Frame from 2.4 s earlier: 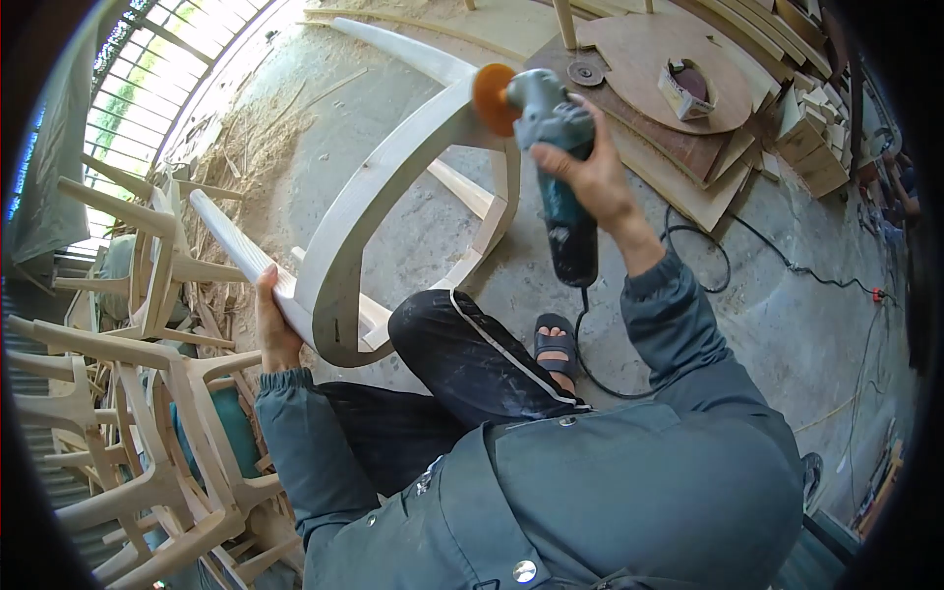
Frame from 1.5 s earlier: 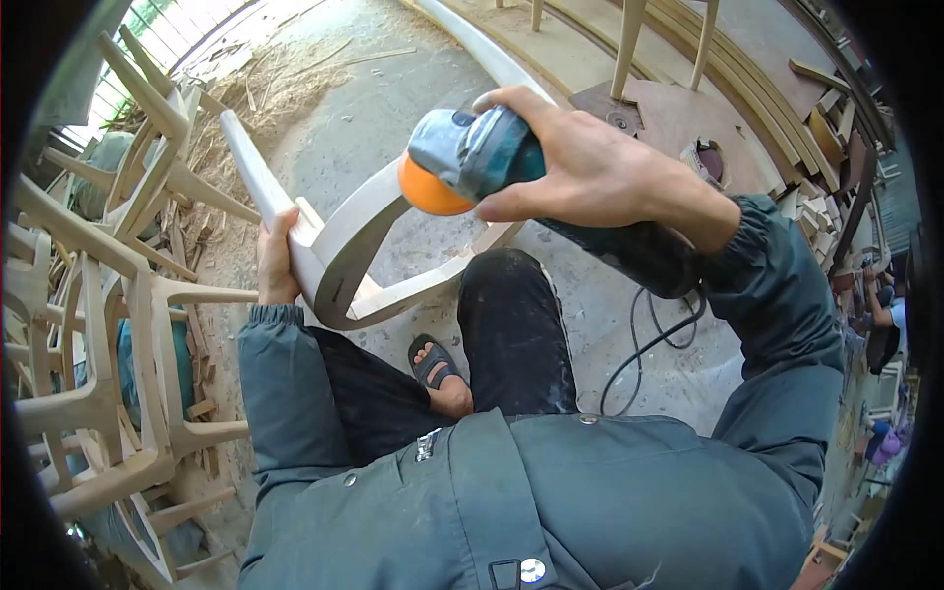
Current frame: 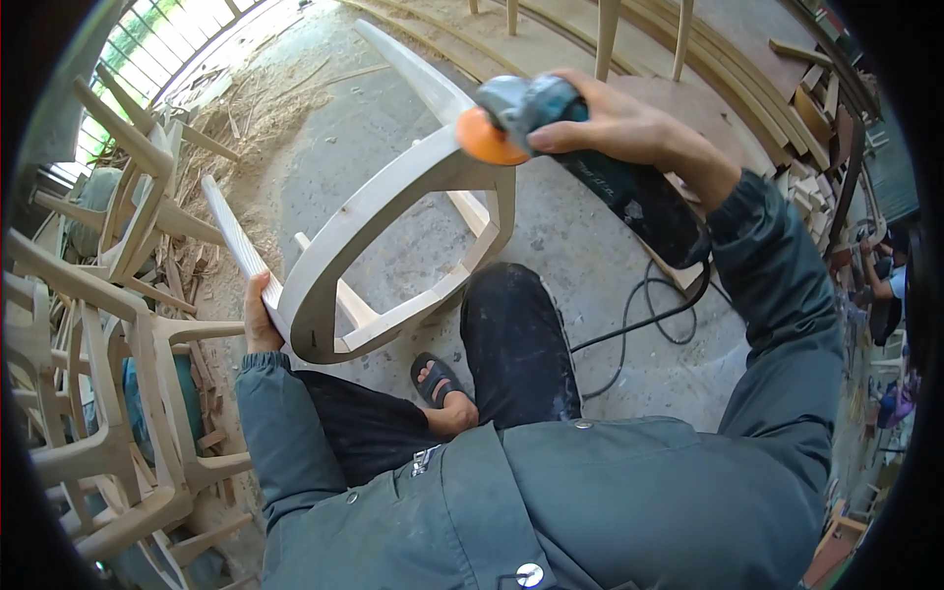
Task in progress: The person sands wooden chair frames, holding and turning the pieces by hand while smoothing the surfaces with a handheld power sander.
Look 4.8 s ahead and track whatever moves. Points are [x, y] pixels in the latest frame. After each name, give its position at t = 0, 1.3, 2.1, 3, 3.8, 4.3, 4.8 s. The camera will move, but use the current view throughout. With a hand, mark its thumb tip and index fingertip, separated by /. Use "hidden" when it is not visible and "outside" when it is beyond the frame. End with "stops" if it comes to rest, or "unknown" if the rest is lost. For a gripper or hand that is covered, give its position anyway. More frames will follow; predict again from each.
pale wooden chair frame: [376, 206] [365, 217] [368, 199] [332, 220] [342, 175] [409, 175] [437, 180]
teal power sander with orange disc: [583, 159] [549, 162] [576, 151] [424, 276] [545, 239] [538, 219] [574, 288]
left hand: [262, 276]/[278, 274] [262, 276]/[277, 276] [254, 276]/[284, 278] [258, 268]/[285, 262] [238, 276]/[248, 269] [379, 207]/[349, 173] [419, 177]/[388, 155]
right hand: [536, 136]/[541, 85] [491, 165]/[490, 95] [528, 130]/[529, 85] [435, 316]/[437, 240] [551, 205]/[550, 187] [529, 208]/[535, 165] [580, 268]/[577, 258]

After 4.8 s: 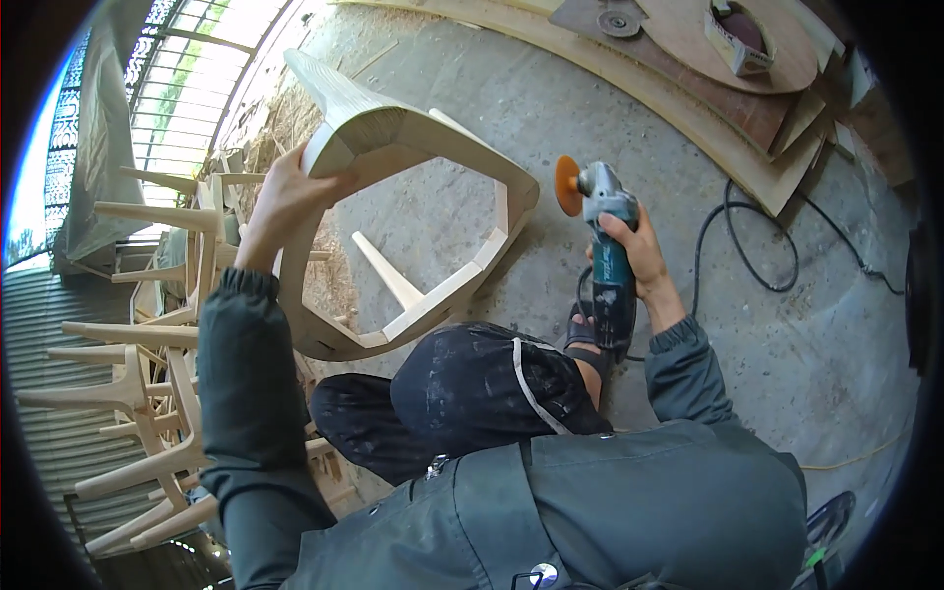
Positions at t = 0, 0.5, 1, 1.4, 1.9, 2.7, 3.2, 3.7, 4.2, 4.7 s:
pale wooden chair frame: [386, 170] [368, 121] [314, 161] [340, 246] [350, 285] [347, 268] [348, 262] [344, 272] [351, 268] [350, 263]
teal power sander with orange disc: [609, 243] [682, 286] [769, 322] [788, 332] [686, 252] [327, 334] [342, 301] [341, 339] [353, 323] [362, 302]
left hand: [351, 180]/[333, 166] [307, 112]/[301, 105] [272, 207]/[268, 165] [296, 260]/[285, 213] [308, 292]/[287, 254] [252, 260]/[281, 226] [257, 261]/[289, 224] [263, 261]/[296, 228] [268, 259]/[306, 225] [265, 264]/[310, 216]
right hand: [606, 218]/[611, 202] [686, 258]/[691, 240] [793, 308]/[806, 253] [804, 326]/[831, 266] [645, 290]/[720, 99] [349, 361]/[281, 282] [350, 327]/[296, 236] [361, 368]/[293, 276] [347, 349]/[302, 233] [313, 319]/[317, 184]

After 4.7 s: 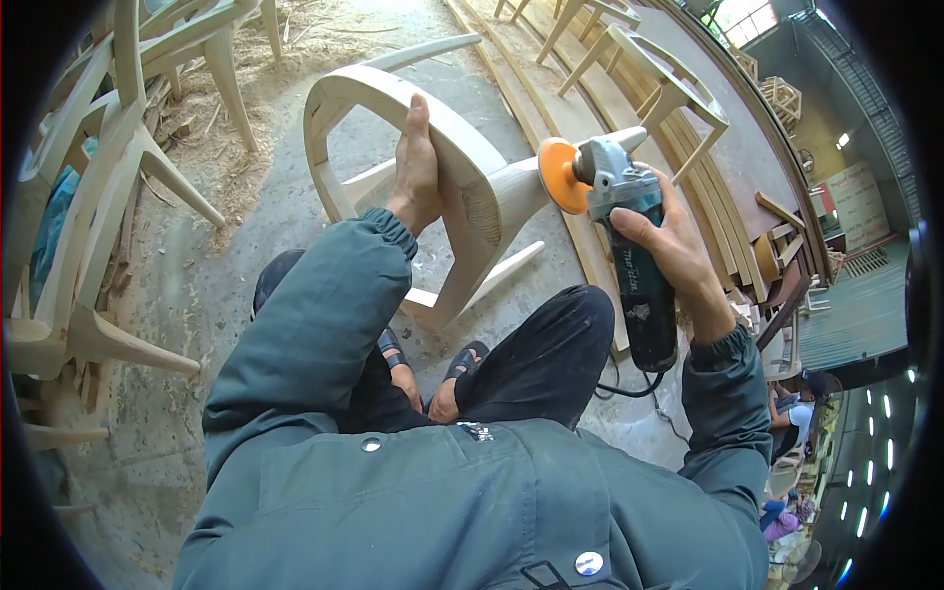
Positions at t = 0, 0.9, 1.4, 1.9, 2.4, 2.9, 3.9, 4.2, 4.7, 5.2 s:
pale wooden chair frame: [465, 180] [458, 180] [477, 194] [480, 196] [475, 198] [450, 180] [413, 158] [408, 154] [407, 122] [406, 132]
teal power sander with orange disc: [631, 236] [578, 246] [644, 239] [669, 224] [652, 206] [643, 223] [564, 204] [550, 189] [511, 216] [561, 190]
left hand: [418, 97]/[445, 114] [396, 96]/[437, 114] [404, 98]/[433, 116] [399, 100]/[437, 119] [399, 101]/[433, 120] [356, 80]/[402, 89] [326, 63]/[371, 73] [324, 69]/[372, 71] [320, 70]/[369, 76] [311, 73]/[360, 83]
right hand: [611, 217]/[627, 167] [560, 264]/[590, 175] [627, 216]/[643, 175] [656, 190]/[667, 170] [631, 202]/[628, 149] [630, 220]/[661, 172] [532, 221]/[575, 148] [531, 210]/[569, 136] [492, 256]/[533, 165] [537, 220]/[577, 149]

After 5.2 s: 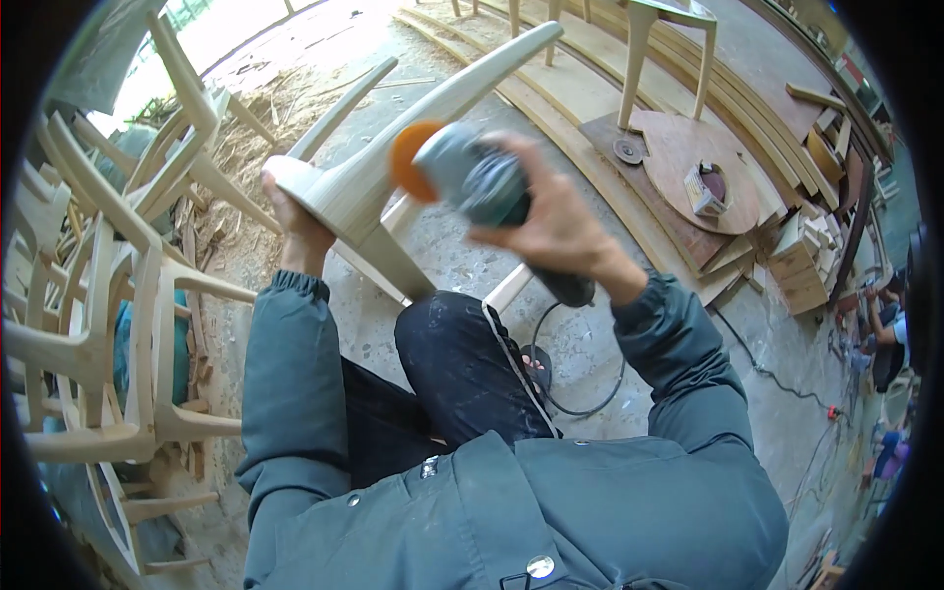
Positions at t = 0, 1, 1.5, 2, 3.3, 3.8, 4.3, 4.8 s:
pale wooden chair frame: [369, 184] [347, 211] [349, 197] [335, 191] [349, 184] [336, 189] [338, 181] [344, 195]
teal power sander with orange disc: [490, 192] [426, 227] [424, 259] [393, 243] [416, 228] [465, 186] [502, 129] [480, 156]
left hand: [258, 179]/[310, 162] [251, 176]/[301, 152] [251, 172]/[292, 149] [251, 171]/[292, 148] [251, 172]/[291, 147] [244, 171]/[284, 150] [242, 174]/[292, 161] [246, 180]/[299, 170]
right hand: [477, 235]/[489, 140] [415, 270]/[433, 163] [419, 301]/[436, 208] [388, 290]/[403, 186] [408, 273]/[409, 168] [446, 219]/[483, 135] [480, 147]/[514, 86] [471, 199]/[480, 109]

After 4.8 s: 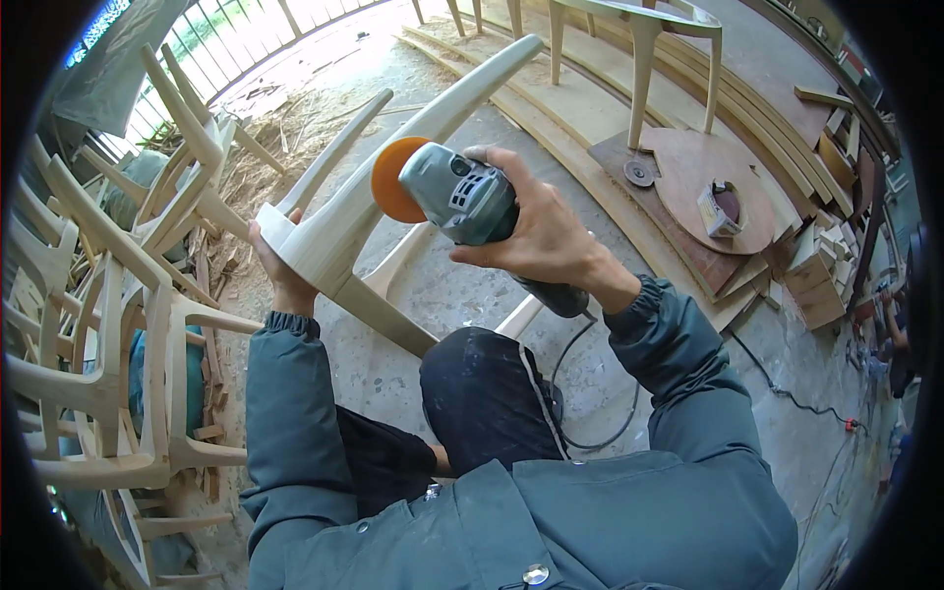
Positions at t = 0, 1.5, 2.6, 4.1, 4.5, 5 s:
pale wooden chair frame: [347, 236] [368, 231] [341, 271] [400, 231] [394, 223] [398, 223]
teal power sander with orange disc: [475, 206] [708, 212] [438, 269] [673, 274] [680, 300] [613, 297]
left hand: [248, 223]/[301, 210] [252, 252]/[287, 209] [401, 246]/[389, 198] [304, 262]/[333, 225] [341, 225]/[341, 221] [322, 208]/[337, 202]
right hand: [467, 252]/[473, 154] [701, 200]/[727, 155] [386, 285]/[430, 182] [657, 228]/[664, 216] [680, 258]/[678, 246] [596, 281]/[620, 218]

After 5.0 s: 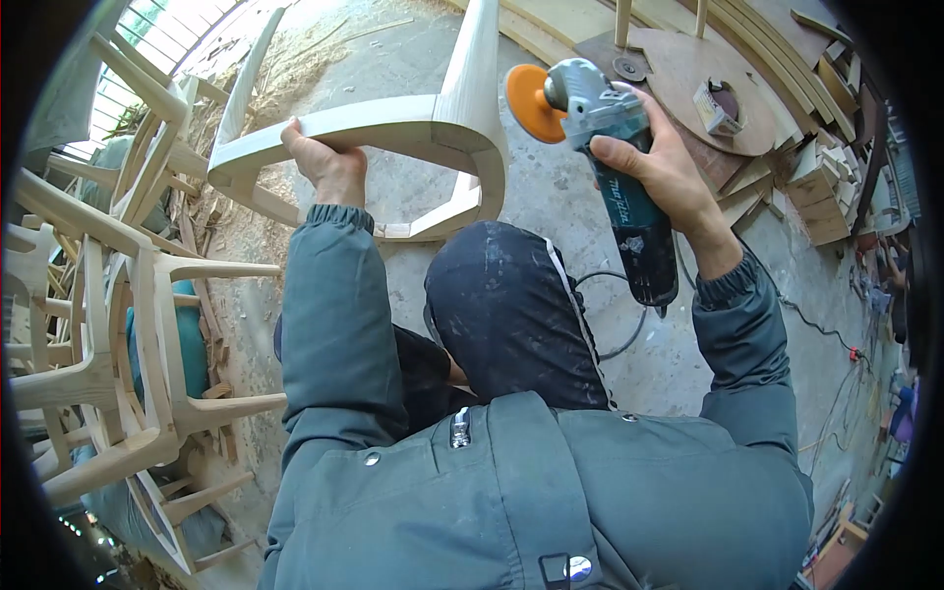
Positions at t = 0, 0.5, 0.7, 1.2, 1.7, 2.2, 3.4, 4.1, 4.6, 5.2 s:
pale wooden chair frame: [376, 125] [384, 134] [377, 134] [376, 136] [375, 133] [377, 134] [382, 137] [377, 141] [374, 147] [367, 144]
teal power sander with orange disc: [617, 170] [571, 143] [540, 154] [544, 134] [610, 175] [558, 148] [581, 139] [568, 146] [549, 172] [543, 201]
right hand: [597, 148]/[615, 91] [549, 160]/[563, 74] [528, 188]/[520, 87] [496, 150]/[498, 61] [572, 162]/[592, 95] [533, 169]/[544, 81] [549, 153]/[559, 78] [542, 168]/[547, 85] [532, 206]/[550, 126] [526, 235]/[548, 156]

